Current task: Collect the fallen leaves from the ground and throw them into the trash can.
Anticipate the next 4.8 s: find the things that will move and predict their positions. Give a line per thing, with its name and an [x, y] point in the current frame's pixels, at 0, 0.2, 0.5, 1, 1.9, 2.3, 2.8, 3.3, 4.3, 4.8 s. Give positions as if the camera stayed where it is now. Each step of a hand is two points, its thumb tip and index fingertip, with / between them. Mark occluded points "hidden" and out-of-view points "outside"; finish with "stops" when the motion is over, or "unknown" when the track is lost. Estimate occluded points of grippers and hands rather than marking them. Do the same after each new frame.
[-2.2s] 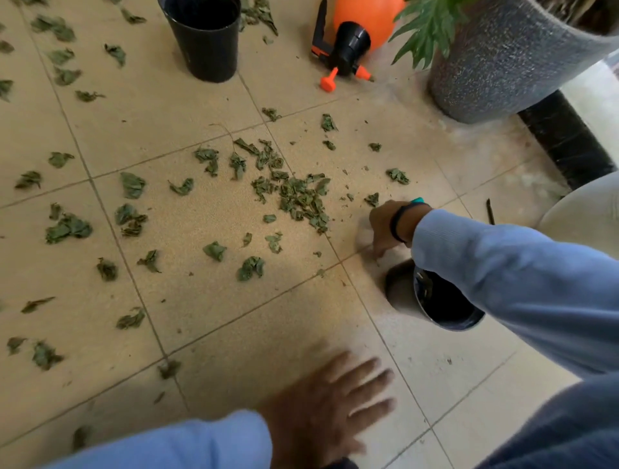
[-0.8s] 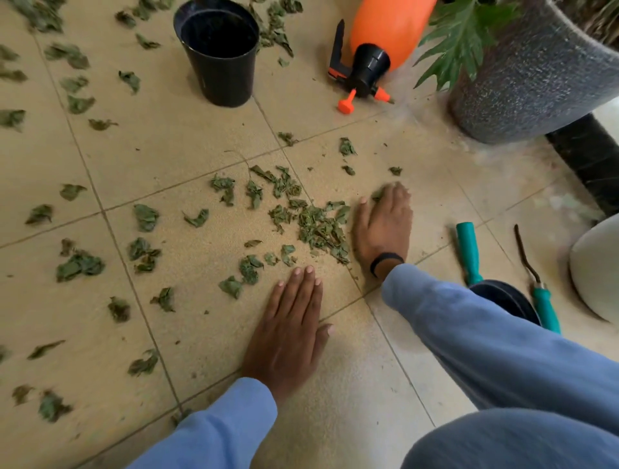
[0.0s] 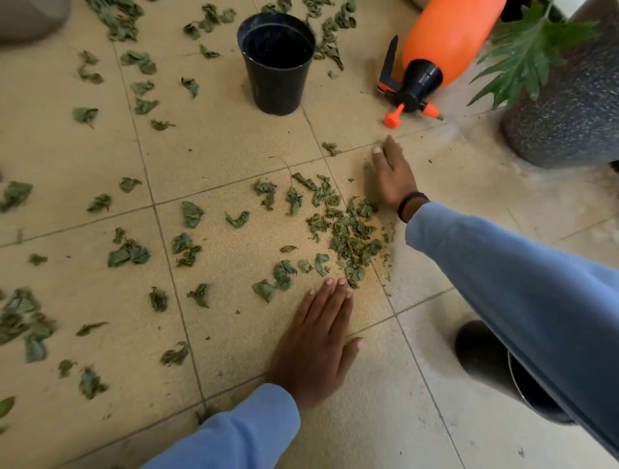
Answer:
bunch of dried green leaves: [348, 235] [347, 232] [346, 228] [346, 228] [334, 239] [318, 237] [321, 226] [382, 254] [417, 268] [376, 276]
left hand: [356, 336]/[345, 293] [356, 335]/[345, 294] [355, 334]/[345, 294] [360, 331]/[346, 296] [351, 330]/[348, 296] [333, 322]/[334, 299] [340, 272]/[359, 249] [390, 257]/[395, 234] [378, 281]/[392, 231] [348, 230]/[341, 242]
right hand: [376, 150]/[389, 141] [325, 166]/[326, 149] [342, 137]/[347, 132] [434, 158]/[462, 157] [368, 200]/[375, 185] [331, 257]/[349, 228] [435, 240]/[393, 237] [396, 234]/[359, 238] [417, 244]/[423, 261] [366, 252]/[377, 266]

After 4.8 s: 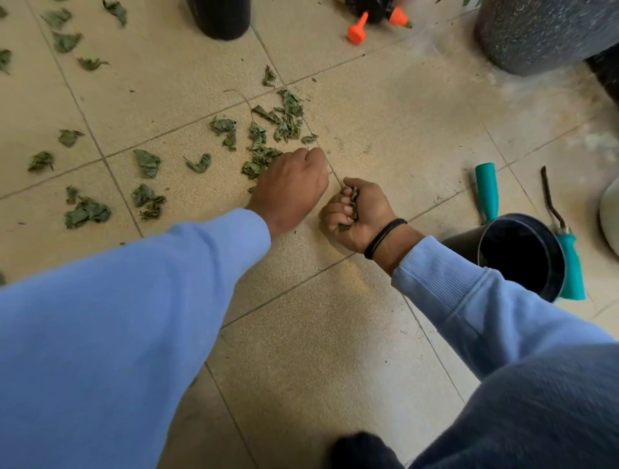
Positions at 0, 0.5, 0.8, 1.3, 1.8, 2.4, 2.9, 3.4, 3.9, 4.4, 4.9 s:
bunch of dried green leaves: [351, 206] [353, 201] [322, 197] [332, 199] [288, 200] [320, 204] [344, 207] [340, 198] [301, 186] [314, 208] [326, 230]
left hand: [317, 160]/[311, 173] [331, 185]/[324, 185] [309, 197]/[323, 181] [277, 146]/[261, 123] [293, 181]/[288, 198] [304, 192]/[297, 194] [319, 183]/[318, 147] [282, 105]/[282, 75] [276, 143]/[267, 175] [319, 151]/[328, 134] [348, 171]/[328, 138]

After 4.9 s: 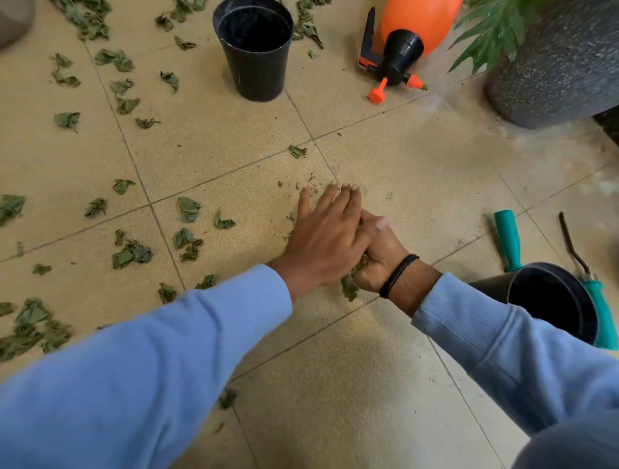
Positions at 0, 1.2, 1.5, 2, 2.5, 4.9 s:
bunch of dried green leaves: [355, 275] [376, 230] [381, 226] [367, 213] hidden hidden
left hand: [378, 221]/[355, 188] [359, 204]/[348, 179] [345, 195]/[324, 198] [341, 191]/[342, 231] [329, 218]/[321, 242] unknown
right hand: [343, 203]/[322, 212] [368, 201]/[372, 209] [375, 197]/[380, 204] [353, 188]/[364, 201] [304, 231]/[304, 234] unknown

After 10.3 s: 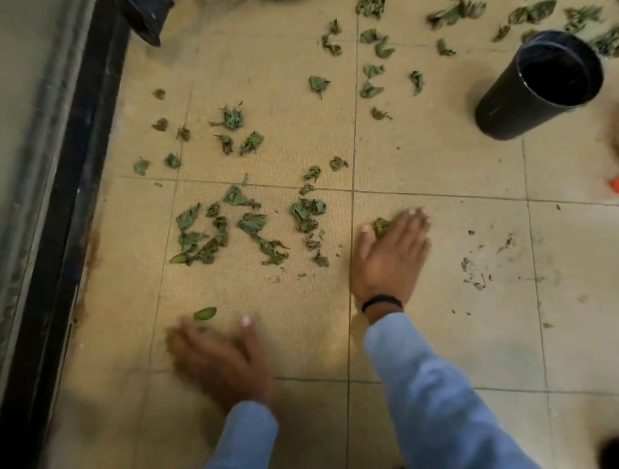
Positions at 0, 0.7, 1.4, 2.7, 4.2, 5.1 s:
bunch of dried green leaves: [247, 230] [310, 191] [306, 198] [302, 194] [348, 181] [389, 190]
left hand: [245, 318]/[185, 319] [324, 214]/[282, 177] [294, 218]/[261, 183] [265, 188]/[234, 168] [353, 183]/[337, 161] [361, 195]/[352, 140]
right hand: [370, 225]/[413, 211] [511, 251]/[557, 279] [397, 132]/[425, 131] [340, 197]/[373, 186] [344, 175]/[308, 172] [397, 173]/[384, 179]

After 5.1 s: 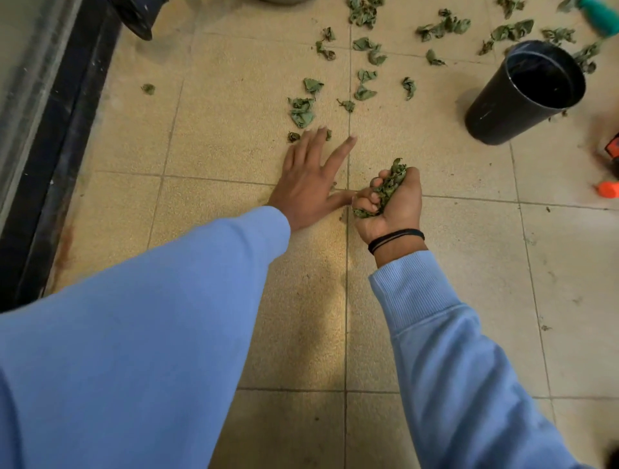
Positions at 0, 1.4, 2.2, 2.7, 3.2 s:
bunch of dried green leaves: [386, 189] hidden [392, 176] [388, 174] [367, 171]
left hand: [357, 194]/[348, 138] [349, 169]/[354, 146] [352, 198]/[338, 137] [343, 138]/[330, 163] [370, 140]/[375, 126]
right hand: [393, 171]/[381, 176] [346, 172]/[323, 167] [389, 158]/[394, 166] [381, 159]/[387, 166] [359, 154]/[347, 144]

